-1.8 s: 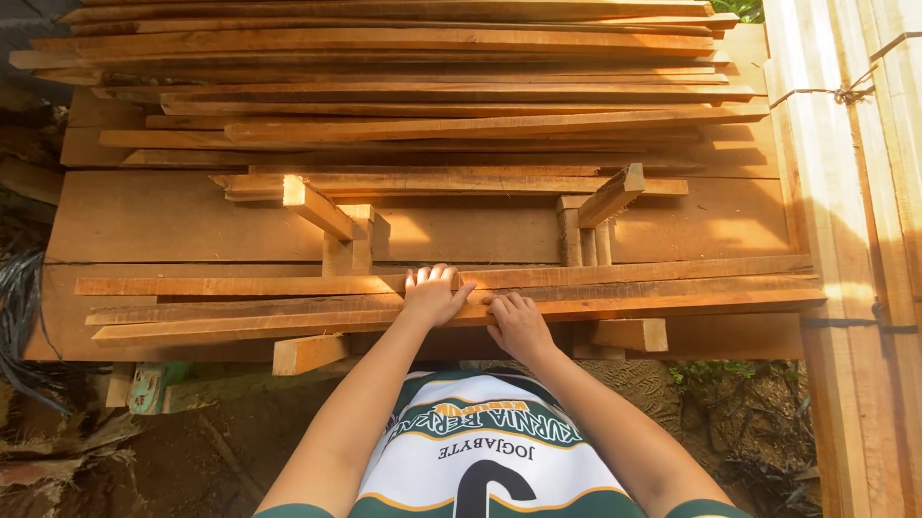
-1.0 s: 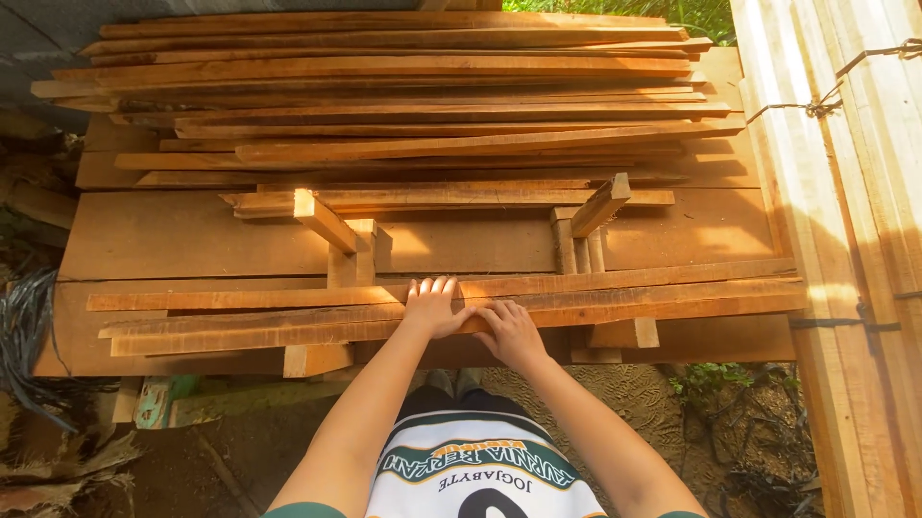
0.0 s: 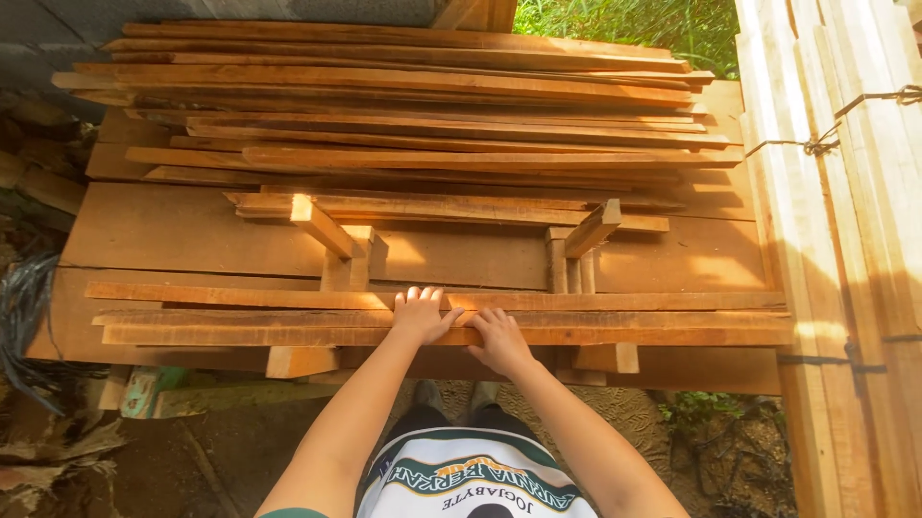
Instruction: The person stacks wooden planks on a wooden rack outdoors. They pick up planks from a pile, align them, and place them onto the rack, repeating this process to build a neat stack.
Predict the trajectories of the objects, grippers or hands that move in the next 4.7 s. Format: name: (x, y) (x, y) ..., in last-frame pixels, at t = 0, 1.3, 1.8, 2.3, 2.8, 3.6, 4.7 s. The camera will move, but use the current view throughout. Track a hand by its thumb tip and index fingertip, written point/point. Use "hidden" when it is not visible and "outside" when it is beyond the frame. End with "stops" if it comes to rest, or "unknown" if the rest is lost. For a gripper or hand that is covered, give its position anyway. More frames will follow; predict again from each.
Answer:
saw-marked brown wooden plank: (452, 335) (437, 331) (458, 331) (453, 334) (449, 336) (446, 315) (453, 299)
left hand: (457, 305)/(439, 291) (466, 321)/(452, 285) (447, 345)/(452, 322) (433, 349)/(429, 327) (428, 352)/(428, 327) (426, 333)/(422, 305) (417, 314)/(418, 294)
right hand: (471, 351)/(471, 329) (469, 346)/(465, 318) (474, 346)/(474, 321) (463, 351)/(478, 325) (475, 348)/(472, 325) (467, 317)/(474, 307) (471, 313)/(473, 290)

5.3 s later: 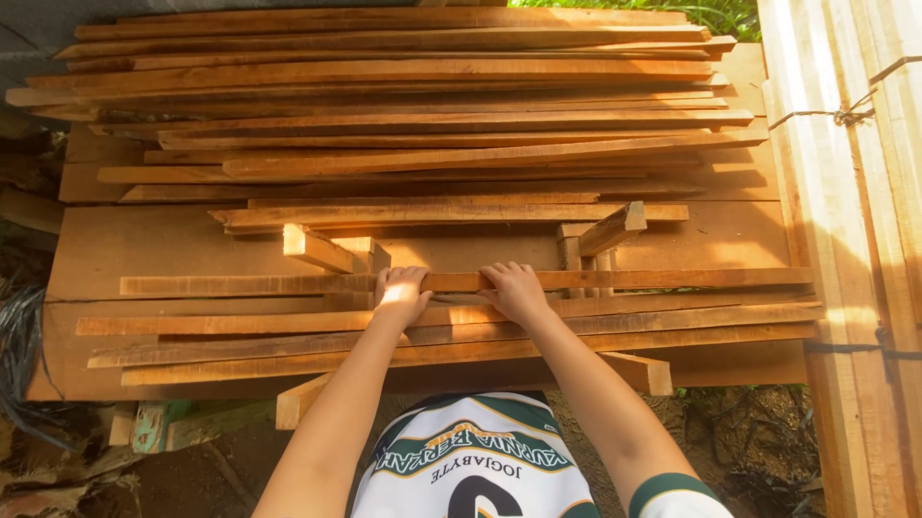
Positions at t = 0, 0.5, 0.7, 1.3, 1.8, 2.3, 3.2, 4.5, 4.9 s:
long orange wooden plank: (375, 72) (375, 72) (375, 72) (391, 87) (400, 117) (427, 279) (442, 350) (451, 348) (452, 348)
left hand: (430, 294)/(427, 272) (421, 233)/(410, 220) (423, 174)/(408, 155) (375, 106)/(358, 71) (377, 142)/(367, 116) (430, 292)/(414, 269) (440, 362)/(437, 338) (471, 312)/(455, 299) (469, 313)/(455, 299)
right hand: (482, 295)/(481, 271) (480, 235)/(488, 219) (489, 177)/(503, 148) (477, 103)/(489, 64) (482, 132)/(494, 118) (497, 294)/(517, 275) (505, 359)/(505, 334) (492, 357)/(494, 342) (488, 360)/(489, 339)

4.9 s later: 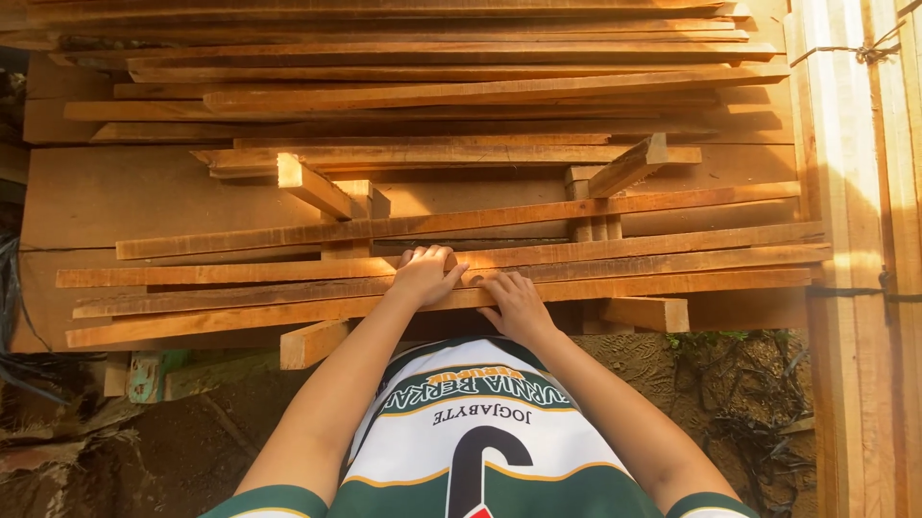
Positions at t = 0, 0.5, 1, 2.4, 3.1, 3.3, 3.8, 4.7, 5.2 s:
left hand: (464, 263)/(449, 251) (455, 304)/(449, 271) (438, 316)/(438, 291) (429, 305)/(430, 282) (435, 304)/(431, 280) (433, 313)/(433, 293) (443, 314)/(437, 293) (450, 315)/(452, 284) (466, 292)/(448, 283)
right hand: (483, 311)/(484, 289) (483, 316)/(482, 294) (477, 310)/(474, 287) (487, 298)/(485, 278) (479, 300)/(481, 278) (480, 307)/(483, 292) (473, 310)/(484, 298) (464, 264)/(473, 246) (458, 250)/(470, 244)

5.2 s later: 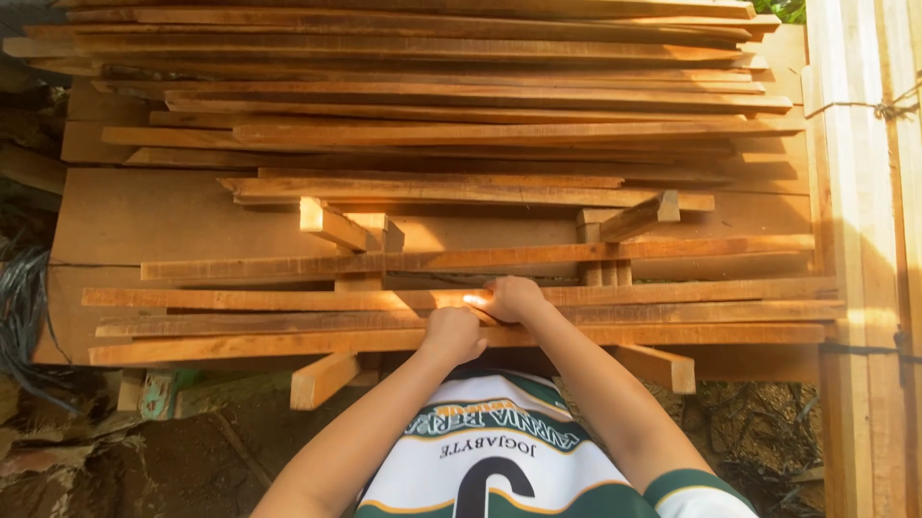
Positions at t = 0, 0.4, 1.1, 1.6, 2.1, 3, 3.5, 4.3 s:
pale wooden plank with tapered ends: (406, 19) (406, 19) (406, 19) (409, 29) (424, 98) (442, 300) (447, 294) (453, 310)
left hand: (483, 342)/(465, 331) (488, 219)/(481, 218) (411, 58)/(388, 34) (397, 34)/outside (399, 86)/(394, 58) (461, 324)/(453, 301) (461, 313)/(456, 291) (464, 327)/(459, 306)
right hand: (477, 303)/(488, 294) (494, 192)/(495, 188) (498, 63)/(518, 28) (514, 4)/outside (528, 95)/(537, 63) (495, 319)/(502, 299) (494, 312)/(500, 293) (500, 325)/(506, 306)

